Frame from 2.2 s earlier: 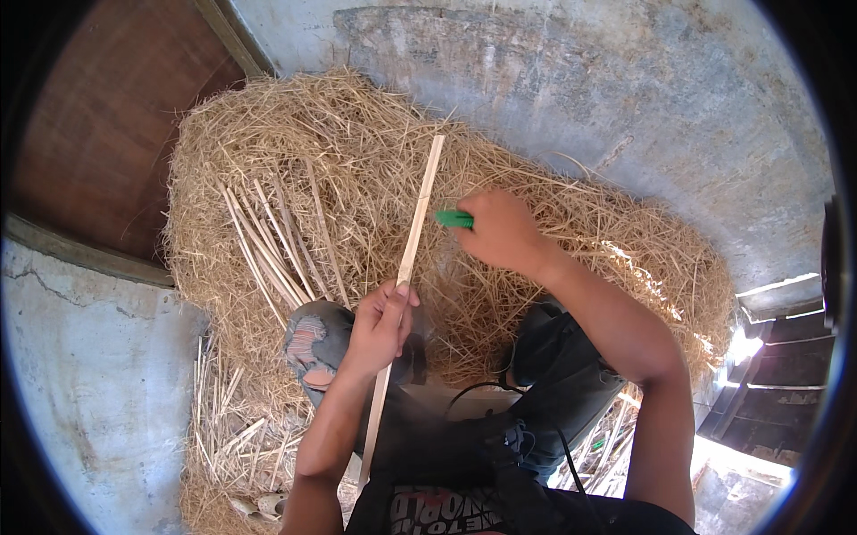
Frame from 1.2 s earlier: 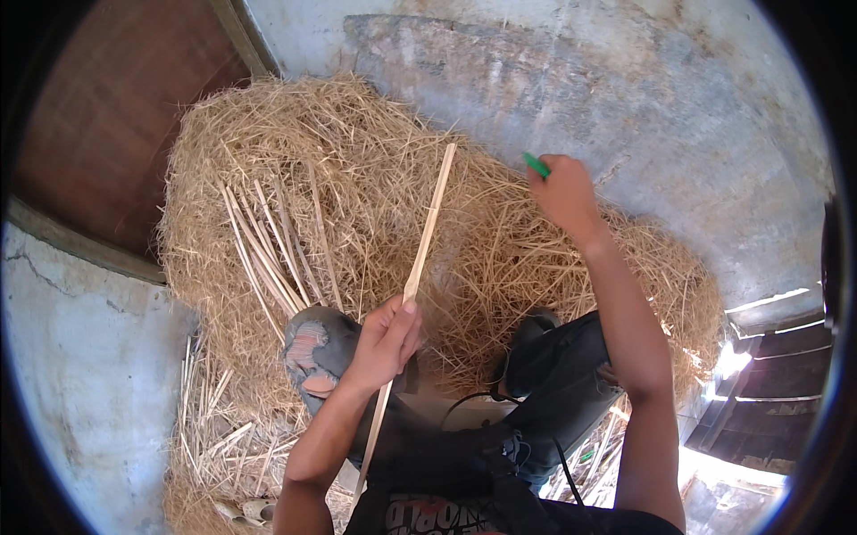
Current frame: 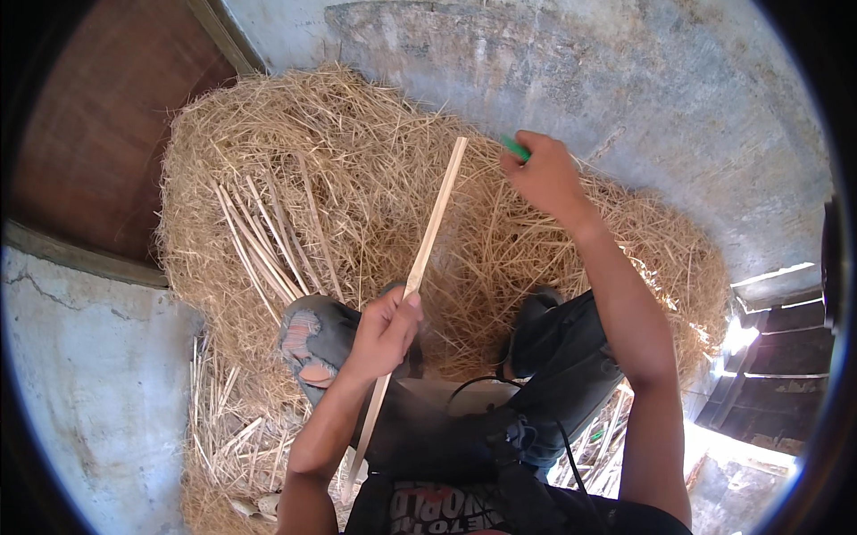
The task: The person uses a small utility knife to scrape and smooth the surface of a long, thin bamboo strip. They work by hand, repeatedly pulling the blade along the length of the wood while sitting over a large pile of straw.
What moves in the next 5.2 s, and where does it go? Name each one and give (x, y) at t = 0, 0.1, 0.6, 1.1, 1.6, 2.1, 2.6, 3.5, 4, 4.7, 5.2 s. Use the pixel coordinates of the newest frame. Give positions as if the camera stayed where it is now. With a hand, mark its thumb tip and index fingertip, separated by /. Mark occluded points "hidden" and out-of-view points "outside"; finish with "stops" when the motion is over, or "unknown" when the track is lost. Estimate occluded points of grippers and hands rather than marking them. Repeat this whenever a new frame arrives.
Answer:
long flat bamboo strip: (408, 297) (407, 292) (389, 289) (388, 288) (385, 293) (396, 297) (389, 293) (390, 296) (401, 306) (394, 291) (391, 295)
green utility knife: (518, 150) (500, 164) (449, 218) (419, 245) (408, 245) (551, 126) (410, 257) (417, 257) (470, 142) (419, 247) (444, 204)
left hand: (410, 294)/(418, 318) (410, 290)/(417, 315) (387, 279)/(394, 309) (378, 270)/(391, 298) (385, 271)/(397, 299) (388, 290)/(395, 321) (383, 280)/(392, 310) (400, 282)/(403, 307) (412, 293)/(409, 317) (411, 281)/(404, 298) (405, 287)/(401, 305)
right hand: (509, 158)/(516, 158) (496, 171)/(494, 154) (463, 218)/(414, 175) (433, 253)/(438, 247) (430, 242)/(436, 243) (557, 134)/(563, 142) (436, 253)/(440, 254) (440, 254)/(445, 257) (488, 146)/(492, 156) (442, 248)/(444, 251) (461, 209)/(464, 213)

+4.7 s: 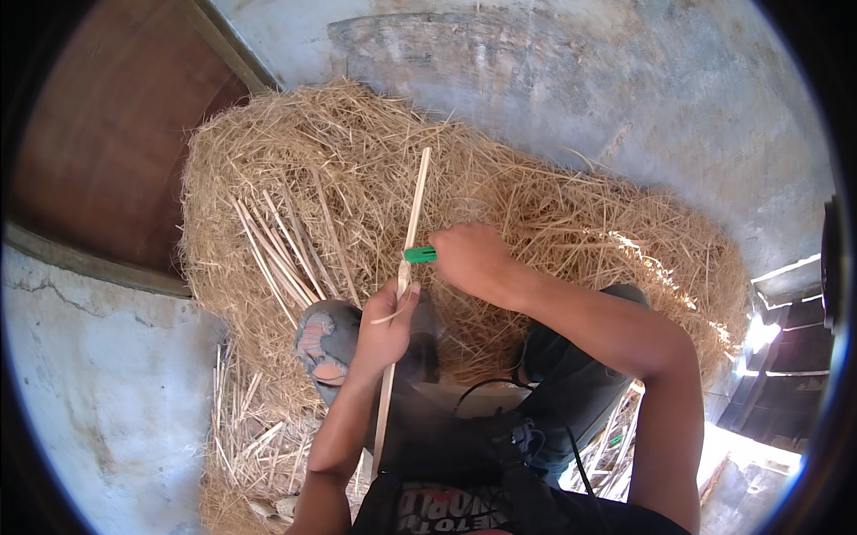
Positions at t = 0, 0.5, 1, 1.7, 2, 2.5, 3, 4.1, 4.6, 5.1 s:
long flat bamboo strip: (400, 297) (397, 301) (392, 299) (402, 304) (395, 304) (390, 303) (397, 305) (103, 235) (318, 219) (474, 164)
green utility knife: (424, 254) (446, 212) (420, 257) (537, 133) (444, 224) (421, 237) (510, 142) (437, 273) (444, 205) (520, 148)
left hand: (416, 287)/(411, 304) (410, 293)/(408, 310) (403, 290)/(404, 303) (412, 300)/(411, 324) (398, 289)/(402, 317) (391, 282)/(395, 307) (395, 293)/(395, 325) (76, 218)/(111, 210) (310, 219)/(327, 200) (404, 284)/(445, 264)
right hand: (447, 255)/(449, 258) (463, 215)/(467, 220) (440, 250)/(446, 252) (543, 140)/(548, 147) (462, 234)/(463, 228) (443, 230)/(451, 233) (513, 154)/(519, 154) (441, 276)/(418, 266) (403, 216)/(398, 223) (488, 127)/(490, 146)

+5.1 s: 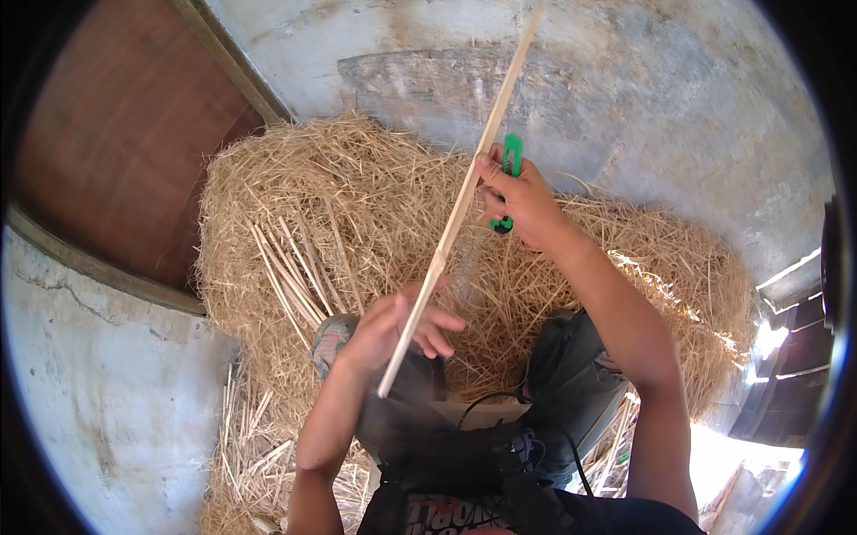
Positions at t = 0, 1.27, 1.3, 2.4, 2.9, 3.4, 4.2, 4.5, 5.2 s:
long flat bamboo strip: (467, 190) (405, 209) (405, 210) (406, 207) (408, 215) (409, 222) (417, 225) stops
green utility knife: (509, 174) (427, 221) (428, 219) (427, 202) (428, 210) (429, 206) (434, 207) (431, 204) (438, 191)
left hand: (406, 297)/(445, 281) (409, 249)/(422, 235) (409, 249)/(423, 234) (410, 250)/(417, 233) (414, 256)/(421, 239) (401, 255)/(420, 239) (419, 259)/(431, 247) (404, 260)/(423, 239) (416, 270)/(428, 255)
right hand: (479, 156)/(482, 173) (434, 211)/(447, 215) (434, 209)/(447, 212) (444, 198)/(449, 203) (441, 203)/(449, 208) (440, 221)/(443, 217) (445, 201)/(452, 204) (441, 223)/(443, 219) (451, 188)/(459, 194)

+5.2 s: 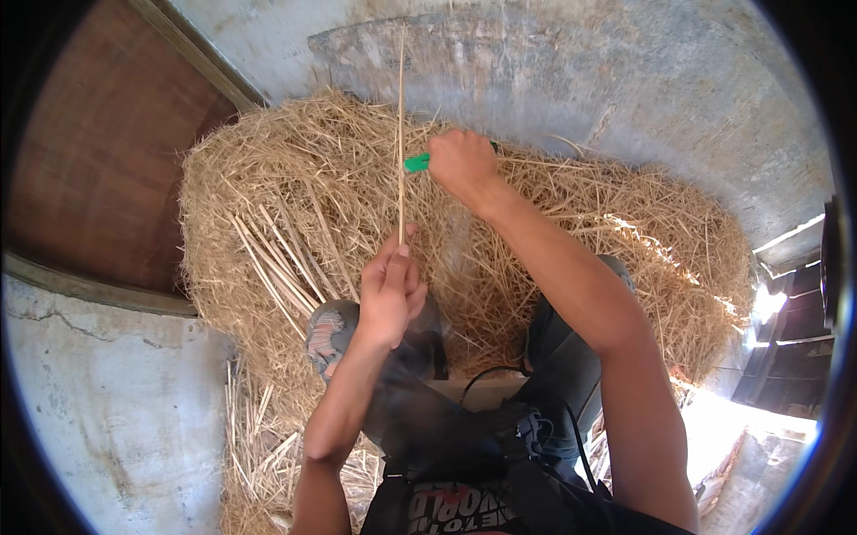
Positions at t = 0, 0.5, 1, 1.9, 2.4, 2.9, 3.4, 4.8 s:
long flat bamboo strip: (402, 201) (404, 217) (425, 232) (345, 231) (384, 235) (430, 239) (424, 256) (393, 213)
green utility knife: (422, 162) (420, 159) (448, 135) (444, 194) (412, 277) (480, 142) (474, 136) (490, 139)
left hand: (405, 249)/(417, 231) (405, 292)/(417, 271) (406, 348)/(422, 327) (334, 358)/(360, 328) (382, 337)/(400, 308) (393, 388)/(408, 358) (387, 401)/(400, 373) (399, 349)/(381, 315)
right hand: (435, 157)/(444, 163) (438, 152)/(446, 157) (462, 131)/(467, 136) (447, 221)/(456, 211) (438, 285)/(446, 281) (500, 162)/(509, 166) (493, 152)/(506, 154) (453, 161)/(461, 167)

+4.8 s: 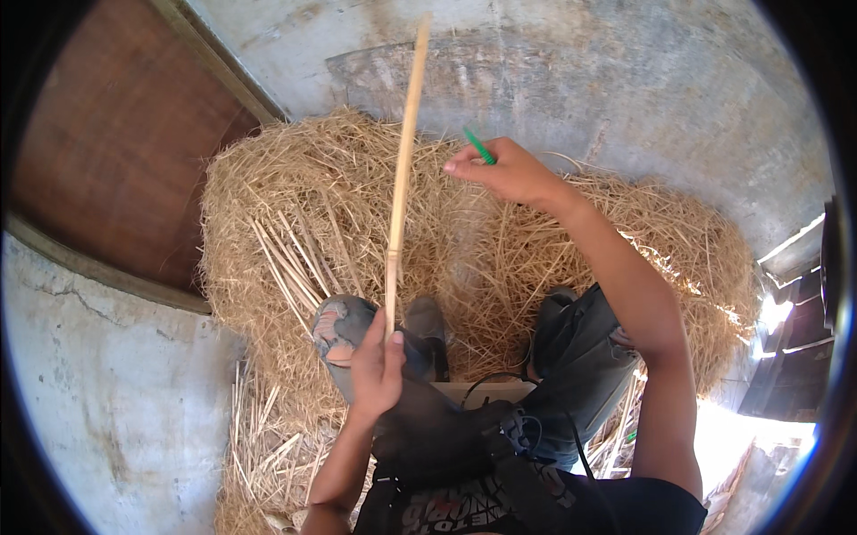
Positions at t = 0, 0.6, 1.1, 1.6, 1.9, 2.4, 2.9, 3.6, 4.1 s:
long flat bamboo strip: (398, 214) (396, 202) (328, 217) (420, 318) (419, 331) (420, 314) (329, 247) (345, 229) (397, 230)
green utility knife: (482, 150) (486, 148) (565, 119) (606, 158) (600, 164) (578, 137) (501, 185) (480, 150) (462, 146)
thin bamboo sliver: hidden (467, 172) (505, 99) (581, 183) (578, 191) (559, 157) (452, 177) (488, 195) (512, 209)
left hand: (397, 335)/(384, 306) (373, 337)/(372, 310) (281, 372)/(291, 354) (296, 434)/(306, 417) (291, 440)/(303, 425) (324, 450)/(319, 433) (329, 321)/(339, 306) (335, 299)/(361, 290) (368, 317)/(387, 308)
right hand: (448, 168)/(458, 175) (454, 172)/(470, 185) (558, 126)/(563, 123) (604, 165)/(606, 159) (598, 176)/(601, 165) (579, 146)/(577, 138) (502, 219)/(503, 211) (472, 197)/(437, 191) (456, 155)/(474, 168)

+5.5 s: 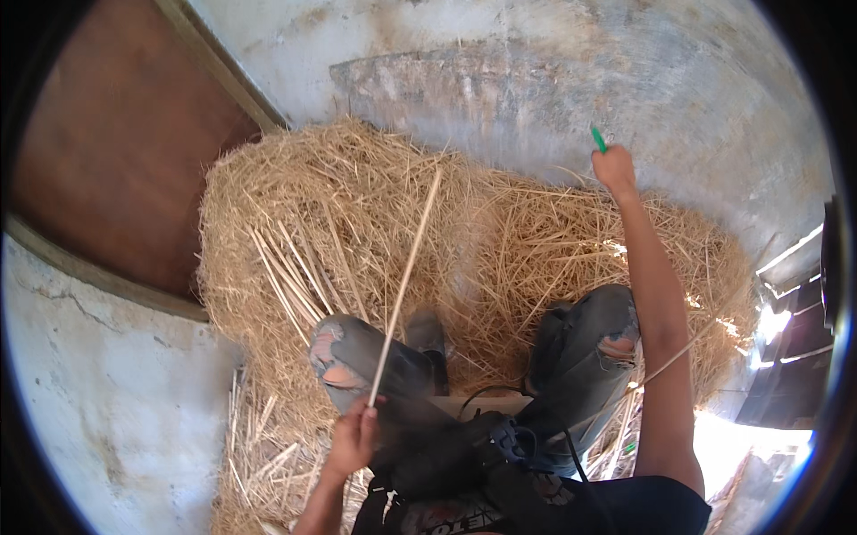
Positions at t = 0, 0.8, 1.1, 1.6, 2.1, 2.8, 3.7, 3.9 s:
long flat bamboo strip: (402, 292) (358, 291) (357, 295) (386, 321) (453, 263) (442, 210) (420, 227) (418, 225)
green utility knife: (599, 140) (637, 366) (623, 365) (520, 344) (502, 174) (484, 222) (448, 241) (445, 233)
thin bamboo sliver: (710, 325) (600, 381) (562, 366) hidden hidden hidden hidden hidden
left hand: (374, 413)/(379, 403) (343, 355)/(369, 353) (339, 325)/(370, 328) (355, 323)/(409, 328) (427, 271)/(475, 275) (436, 260)/(443, 239) (421, 276)/(432, 258) (418, 279)/(429, 259)
right hand: (595, 154)/(604, 160) (634, 377)/(642, 373) (612, 373)/(622, 369) (510, 373)/(503, 327) (453, 191)/(457, 174) (481, 236)/(491, 234) (466, 242)/(469, 240) (466, 235)/(468, 232)

